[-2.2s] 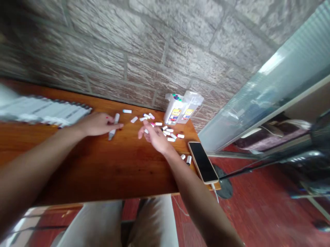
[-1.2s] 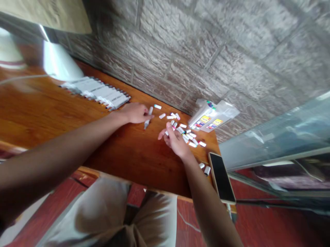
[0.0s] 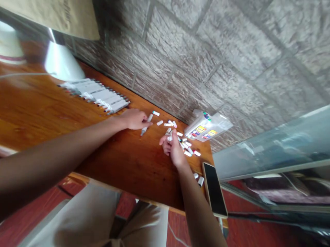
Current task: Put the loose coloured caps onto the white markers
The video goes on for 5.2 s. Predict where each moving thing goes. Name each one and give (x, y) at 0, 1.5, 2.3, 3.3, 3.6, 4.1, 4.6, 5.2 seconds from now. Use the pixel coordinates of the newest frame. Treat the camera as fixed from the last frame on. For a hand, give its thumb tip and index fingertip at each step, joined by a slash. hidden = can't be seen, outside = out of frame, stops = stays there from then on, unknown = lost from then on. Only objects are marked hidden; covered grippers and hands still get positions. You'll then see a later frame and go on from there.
white marker with grey tip: (147, 124) (149, 124) (151, 127) (151, 127) (150, 128) (152, 131) stops
white cap with pink end: (170, 138) (169, 139) (165, 140) (165, 140) (164, 141) (163, 142) (165, 140) (165, 140)
left hand: (155, 124)/(143, 126) (156, 124)/(145, 126) (157, 129)/(148, 129) (157, 129)/(149, 129) (157, 130)/(149, 130) (158, 133)/(149, 134) stops
right hand: (176, 128)/(163, 144) (169, 130)/(159, 145) (157, 139)/(154, 149) (157, 139)/(154, 149) (155, 141)/(154, 149) stops

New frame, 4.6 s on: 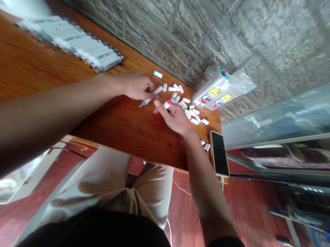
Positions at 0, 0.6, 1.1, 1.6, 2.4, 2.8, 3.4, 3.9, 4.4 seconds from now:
white marker with grey tip: (152, 96) (152, 96) (151, 97) (151, 97) (150, 100) (150, 99) (151, 98) (151, 98) (156, 108)
white cap with pink end: (167, 104) (167, 104) (165, 106) (163, 109) (163, 111) (164, 109) (167, 107) stops
left hand: (158, 98)/(145, 98) (159, 98)/(145, 99) (157, 98)/(144, 99) (157, 98)/(145, 99) (155, 99)/(145, 98) (155, 100)/(145, 98) (157, 99)/(147, 100) (156, 100)/(147, 98) (158, 109)/(156, 112)
right hand: (154, 103)/(155, 115) (154, 103)/(156, 117) (153, 105)/(155, 116) (151, 108)/(158, 118) (150, 111)/(157, 118) (152, 109)/(156, 117) (154, 107)/(158, 118) stops

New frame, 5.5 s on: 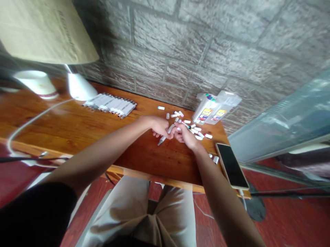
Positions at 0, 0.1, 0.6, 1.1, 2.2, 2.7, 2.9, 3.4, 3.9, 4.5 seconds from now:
white marker with grey tip: (167, 134) (165, 135) (163, 134) (163, 136) stops
white cap with pink end: (178, 129) (178, 131) (179, 119) (181, 123) (178, 123) (173, 125) (172, 126) (173, 125) (171, 125) (177, 121)
left hand: (167, 140)/(159, 140) (171, 139)/(160, 139) (167, 142)/(161, 135) (168, 140)/(162, 135) (168, 138)/(161, 135) (168, 138)/(164, 137) (169, 138)/(167, 136) stops
right hand: (174, 123)/(171, 138) (175, 123)/(172, 137) (175, 115)/(170, 127) (178, 117)/(180, 128) (177, 113)/(175, 129) (171, 116)/(168, 132) (170, 116)/(168, 131) (171, 116)/(166, 131) (161, 125)/(167, 137) (170, 117)/(167, 132)

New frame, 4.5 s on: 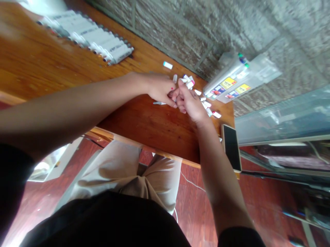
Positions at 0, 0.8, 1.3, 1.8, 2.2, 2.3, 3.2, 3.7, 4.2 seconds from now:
white marker with grey tip: (162, 104) (163, 103) (161, 103) (158, 106) (156, 104) (156, 104) (157, 104) (160, 104) (160, 105)
white cap with pink end: (190, 84) (189, 84) (183, 87) (181, 93) (181, 92) (182, 91) (182, 90) (180, 93) (180, 94)
right hand: (182, 75)/(172, 99) (180, 77)/(172, 99) (170, 86)/(170, 102) (167, 91)/(174, 108) (168, 91)/(174, 107) (169, 90)/(174, 106) (170, 90)/(174, 106) (168, 92)/(175, 111) (167, 95)/(175, 113)

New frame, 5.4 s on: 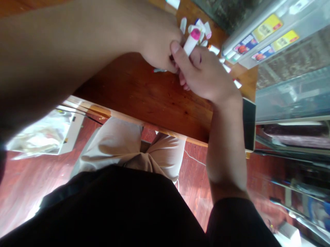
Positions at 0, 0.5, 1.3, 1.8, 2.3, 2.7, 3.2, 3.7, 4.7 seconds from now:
white marker with grey tip: (162, 70) (166, 69) (174, 66) (179, 60) (183, 64) (183, 58) (182, 62) (177, 65) (178, 64)
white cap with pink end: (191, 42) (189, 50) hidden hidden hidden hidden (197, 49) (196, 49) (190, 56)
right hand: (171, 39)/(180, 79) (169, 49)/(178, 83) (191, 18)/(193, 67) (183, 45)/(196, 75) (181, 67)/(192, 88) (179, 58)/(194, 82) (181, 54)/(194, 78) (179, 55)/(189, 80) (174, 59)/(184, 84)

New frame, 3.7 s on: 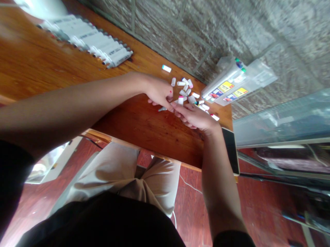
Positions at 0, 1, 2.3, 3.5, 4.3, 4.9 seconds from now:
white marker with grey tip: (170, 106) (171, 104) (175, 101) (186, 74) (186, 40) (189, 47)
white cap with pink end: (181, 101) (178, 103) (149, 125) (152, 104) (199, 61) (192, 68)
left hand: (171, 109)/(161, 109) (168, 108)/(158, 107) (170, 100)/(160, 103) (188, 72)/(180, 90) (181, 44)/(186, 61) (183, 48)/(191, 65)
right hand: (171, 102)/(179, 116) (168, 105)/(175, 118) (159, 122)/(172, 130) (152, 108)/(152, 105) (201, 63)/(195, 61) (188, 66)/(181, 67)

